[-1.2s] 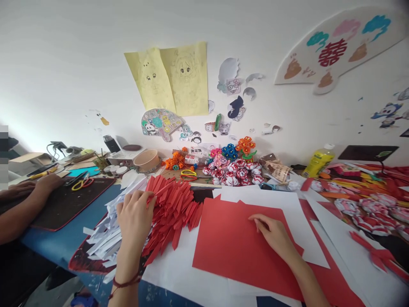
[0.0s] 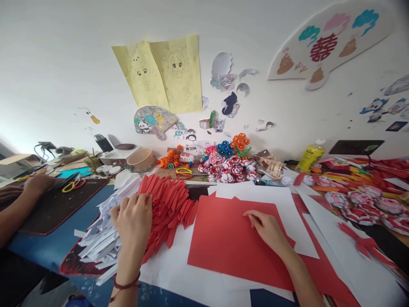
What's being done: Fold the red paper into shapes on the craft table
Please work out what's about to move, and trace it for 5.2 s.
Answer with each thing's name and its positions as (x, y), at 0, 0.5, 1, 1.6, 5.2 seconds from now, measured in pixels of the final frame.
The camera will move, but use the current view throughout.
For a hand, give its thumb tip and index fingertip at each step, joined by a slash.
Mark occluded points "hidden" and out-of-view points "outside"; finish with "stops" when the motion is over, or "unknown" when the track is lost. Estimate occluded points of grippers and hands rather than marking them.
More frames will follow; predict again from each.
square red paper sheet: (234, 233) (234, 233) (234, 233) (251, 234) (233, 246)
left hand: (148, 198)/(149, 199) (149, 202)/(148, 200) (229, 224)/(231, 220) (247, 231)/(243, 207) (201, 231)/(199, 213)
right hand: (251, 215)/(244, 215) (251, 215)/(244, 215) (252, 214)/(244, 213) (284, 205)/(277, 202) outside

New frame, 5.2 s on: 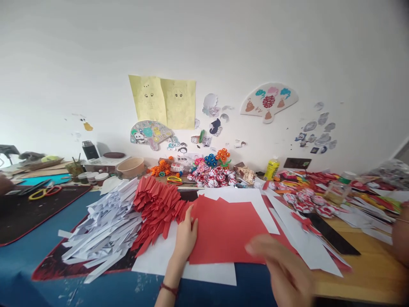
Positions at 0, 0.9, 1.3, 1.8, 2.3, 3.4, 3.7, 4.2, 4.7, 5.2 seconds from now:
square red paper sheet: (220, 229) (223, 207) (221, 213) (225, 212) (228, 215) stops
left hand: (195, 219)/(193, 206) (224, 219)/(229, 217) (218, 208)/(229, 207) (222, 211)/(232, 205) (224, 213)/(234, 208) (226, 224)/(234, 217) stops
right hand: (261, 250)/(248, 241) (246, 207)/(239, 211) (239, 217)/(238, 216) (245, 214)/(241, 212) (246, 215)/(244, 216) (252, 219)/(243, 215) (253, 220)/(244, 216) (253, 220)/(243, 216) (252, 222)/(244, 215) (249, 223)/(244, 214)

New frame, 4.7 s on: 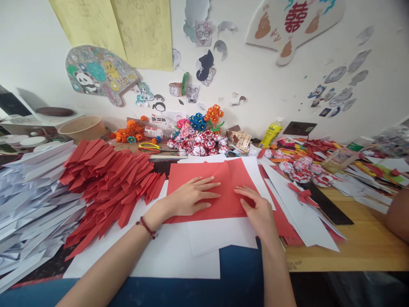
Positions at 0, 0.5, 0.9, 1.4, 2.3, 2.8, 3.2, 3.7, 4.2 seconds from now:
right hand: (244, 199)/(235, 190) (241, 201)/(235, 189) (241, 200)/(233, 187) (230, 201)/(223, 192) (231, 200)/(225, 191) (230, 201)/(225, 191) (230, 201)/(226, 191) (230, 201)/(225, 192) (236, 201)/(226, 191)

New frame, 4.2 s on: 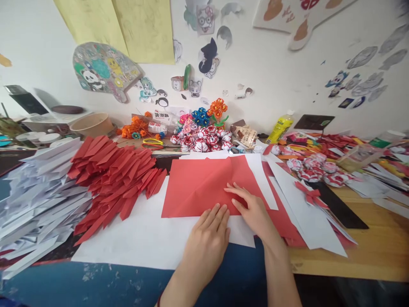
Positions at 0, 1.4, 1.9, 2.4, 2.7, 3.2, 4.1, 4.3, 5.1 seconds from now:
left hand: (228, 230)/(232, 213) (227, 230)/(233, 212) (225, 229)/(223, 208) (203, 232)/(195, 209) (189, 234)/(182, 210) (163, 241)/(162, 216) (174, 242)/(173, 218) (169, 243)/(170, 219) (236, 235)/(237, 210)

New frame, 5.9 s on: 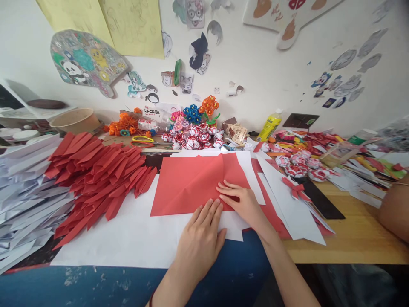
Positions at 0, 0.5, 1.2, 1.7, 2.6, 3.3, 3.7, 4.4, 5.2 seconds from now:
left hand: (224, 229)/(225, 206) (225, 229)/(225, 205) (197, 236)/(192, 211) (184, 239)/(170, 213) (147, 245)/(146, 227) (211, 187)/(217, 186) (218, 172)/(221, 169) (218, 164)/(221, 155) (215, 175)/(212, 163)

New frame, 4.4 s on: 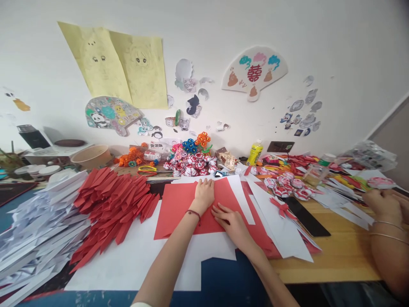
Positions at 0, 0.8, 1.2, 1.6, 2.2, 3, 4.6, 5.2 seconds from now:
square red paper sheet: (196, 206) (193, 206) (190, 207) (189, 208) (193, 206) (192, 207) (223, 194) (201, 202)
left hand: (212, 188)/(214, 181) (209, 199)/(207, 188) (184, 228)/(183, 211) (160, 255)/(165, 232) (204, 201)/(207, 192) (202, 195)/(203, 185) (191, 183)/(197, 183) (188, 185)/(190, 183)
right hand: (215, 217)/(209, 211) (212, 217)/(208, 210) (214, 217)/(208, 211) (215, 217)/(208, 211) (216, 216)/(208, 209) (216, 215)/(208, 209) (229, 209)/(240, 193) (228, 213)/(222, 206)

